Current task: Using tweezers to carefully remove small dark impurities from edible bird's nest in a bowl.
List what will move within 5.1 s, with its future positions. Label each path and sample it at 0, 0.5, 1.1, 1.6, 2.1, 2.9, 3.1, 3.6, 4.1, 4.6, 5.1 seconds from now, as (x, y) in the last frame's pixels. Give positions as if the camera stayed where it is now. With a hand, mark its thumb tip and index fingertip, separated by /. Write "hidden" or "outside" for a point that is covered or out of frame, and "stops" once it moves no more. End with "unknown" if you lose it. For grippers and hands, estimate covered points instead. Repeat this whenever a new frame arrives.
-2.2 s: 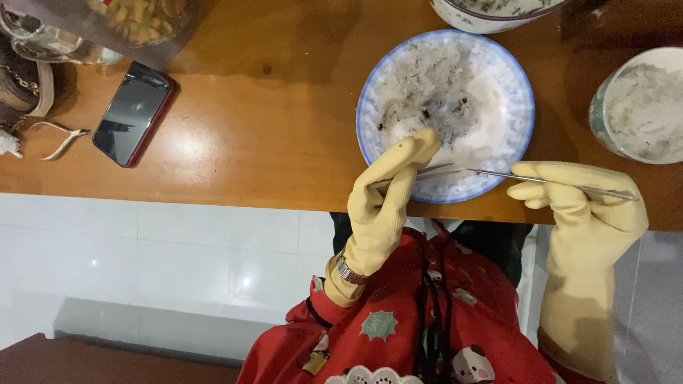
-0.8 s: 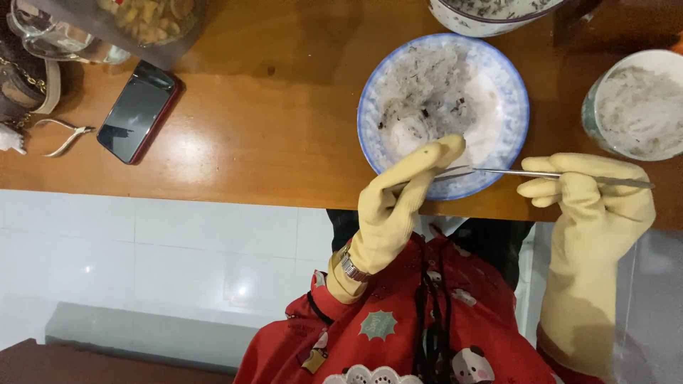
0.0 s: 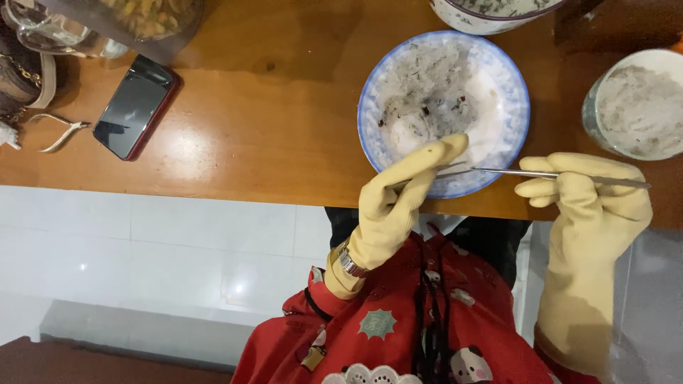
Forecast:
metal tweezers: (429, 177) (405, 167) (401, 165) (403, 163) (402, 163) (400, 161) stops
metal tweezers: (561, 176) (566, 175) (532, 176) (535, 172) (531, 169) (536, 167) (535, 169) (542, 168) (543, 170) (549, 168) (545, 163)
left hand: (425, 175)/(442, 148) (397, 165)/(398, 129) (395, 161)/(394, 127) (396, 159)/(395, 125) (396, 158)/(394, 126) (392, 158)/(388, 124) (392, 157)/(388, 123) (389, 157)/(385, 124) (386, 155)/(380, 122) stops
right hand: (574, 169)/(552, 155) (565, 164)/(558, 154) (533, 172)/(517, 156) (533, 174)/(519, 155) (529, 159)/(505, 154) (530, 162)/(519, 147) (537, 159)/(526, 150) (543, 159)/(535, 150) (547, 164)/(542, 151) (551, 163)/(549, 146) (550, 156)/(541, 142)

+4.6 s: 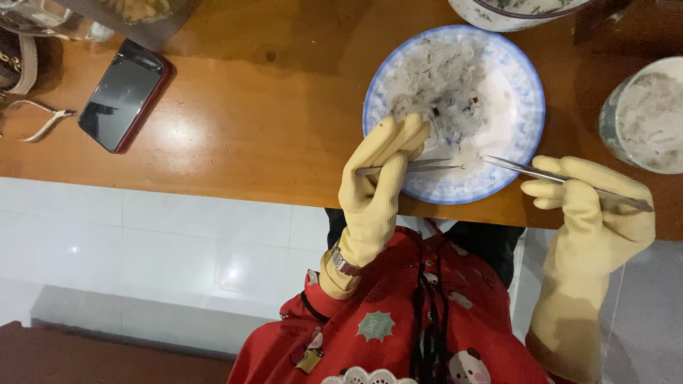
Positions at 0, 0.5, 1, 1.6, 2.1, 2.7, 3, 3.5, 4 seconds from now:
metal tweezers: (408, 166) (409, 167) (417, 169) (429, 162) (426, 164) (439, 163) (438, 164) (429, 165) (430, 174)
left hand: (396, 162)/(389, 126) (397, 160)/(389, 126) (408, 164)/(400, 126) (421, 159)/(421, 120) (416, 159)/(414, 120) (430, 158)/(433, 120) (428, 160)/(430, 122) (420, 160)/(421, 123) (425, 170)/(425, 130)
right hand: (571, 179)/(568, 160) (568, 170)/(559, 154) (569, 171)/(560, 156) (572, 171)/(567, 155) (576, 168)/(563, 155) (574, 174)/(562, 156) (568, 171)/(555, 153) (577, 169)/(568, 156) (578, 175)/(572, 160)

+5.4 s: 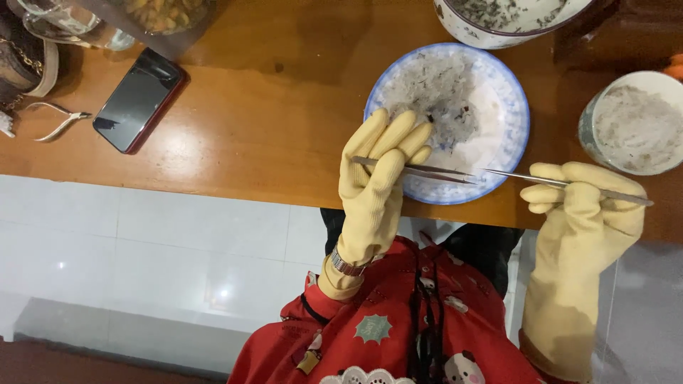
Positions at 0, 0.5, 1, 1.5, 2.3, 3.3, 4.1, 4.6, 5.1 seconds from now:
metal tweezers: (412, 170) (403, 159) (407, 155) (405, 150) (403, 143) (407, 91) (420, 98) stops
metal tweezers: (569, 186) (557, 182) (536, 168) (558, 156) (548, 157) (577, 115) (563, 148) (541, 139) (590, 155)
left hand: (398, 157)/(382, 116) (381, 141)/(362, 96) (395, 140)/(354, 139) (379, 131)/(356, 86) (372, 113)/(359, 72) (391, 52)/(378, 15) (402, 73)/(395, 7) (404, 68)/(396, 6) (403, 69)/(389, 8)
right hand: (575, 183)/(560, 169) (564, 173)/(560, 160) (550, 164)/(548, 146) (567, 154)/(590, 147) (563, 153)/(566, 134) (591, 104)/(563, 94) (575, 150)/(575, 124) (546, 146)/(536, 121) (597, 149)/(586, 133)

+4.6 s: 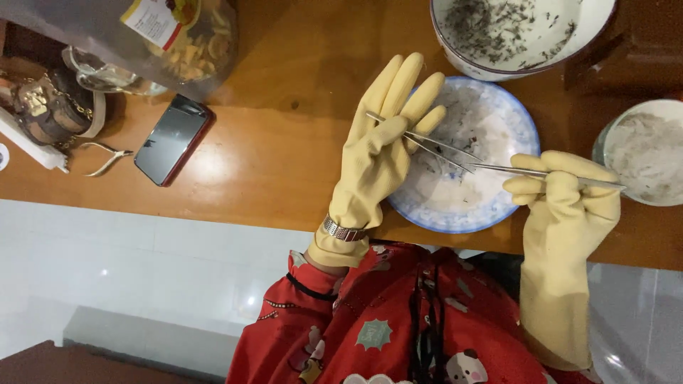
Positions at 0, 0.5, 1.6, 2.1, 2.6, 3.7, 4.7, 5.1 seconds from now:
metal tweezers: (423, 141) (421, 139) (417, 140) (408, 135) (408, 135) (411, 138) (410, 137) (402, 138)
metal tweezers: (547, 176) (597, 193) outside (639, 190) (532, 173) outside outside (647, 211)
left hand: (405, 120)/(397, 60) (404, 120)/(391, 61) (405, 124)/(392, 65) (400, 121)/(392, 64) (401, 122)/(391, 66) (403, 123)/(390, 68) (399, 124)/(390, 68) (388, 122)/(377, 68)
right hand: (552, 182)/(542, 158) (603, 188)/(592, 171) outside (679, 181)/(642, 172) (545, 171)/(533, 151) outside outside (653, 199)/(624, 197)

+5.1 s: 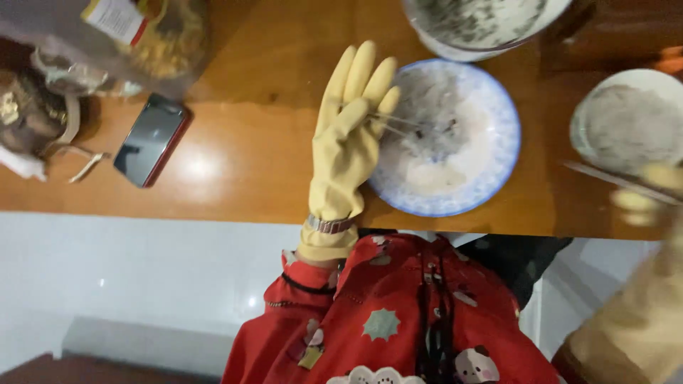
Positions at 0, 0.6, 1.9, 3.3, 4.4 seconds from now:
metal tweezers: (381, 119) (385, 124) (409, 144) (414, 145) (420, 148)
metal tweezers: (630, 186) (539, 191) (516, 188) (545, 186) (590, 148)
left hand: (364, 102)/(352, 49) (372, 106)/(358, 51) (409, 126)/(410, 70) (415, 126)/(420, 76) (422, 127)/(424, 75)
right hand: (635, 173)/(607, 173) (539, 185)/(528, 169) (516, 179)/(498, 174) (552, 182)/(541, 164) (650, 149)/(620, 126)

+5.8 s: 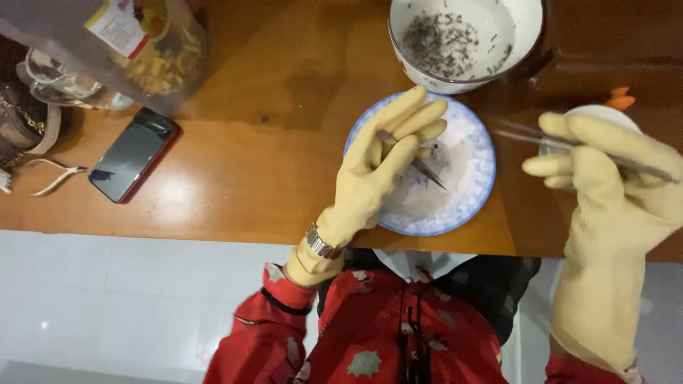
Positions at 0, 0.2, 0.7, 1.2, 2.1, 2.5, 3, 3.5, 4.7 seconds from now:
metal tweezers: (414, 160) (408, 135) (395, 116) (399, 122) (411, 149) (408, 138) (406, 140) (404, 130) (401, 126)
metal tweezers: (587, 151) (546, 72) (494, 17) (523, 195) (478, 221) (516, 211) (509, 203) (502, 218) (511, 215)
left hand: (412, 141)/(416, 93) (416, 120)/(429, 68) (395, 93)/(403, 44) (402, 102)/(411, 55) (419, 129)/(435, 85) (416, 122)/(428, 78) (413, 120)/(425, 75) (412, 116)/(424, 72) (408, 112)/(419, 65)
right hand: (585, 138)/(574, 115) (564, 67)/(544, 44) (480, 4)/outside (530, 189)/(512, 168) (479, 220)/(471, 202) (521, 211)/(515, 194) (513, 205)/(508, 185) (507, 219)/(495, 203) (514, 213)/(504, 204)

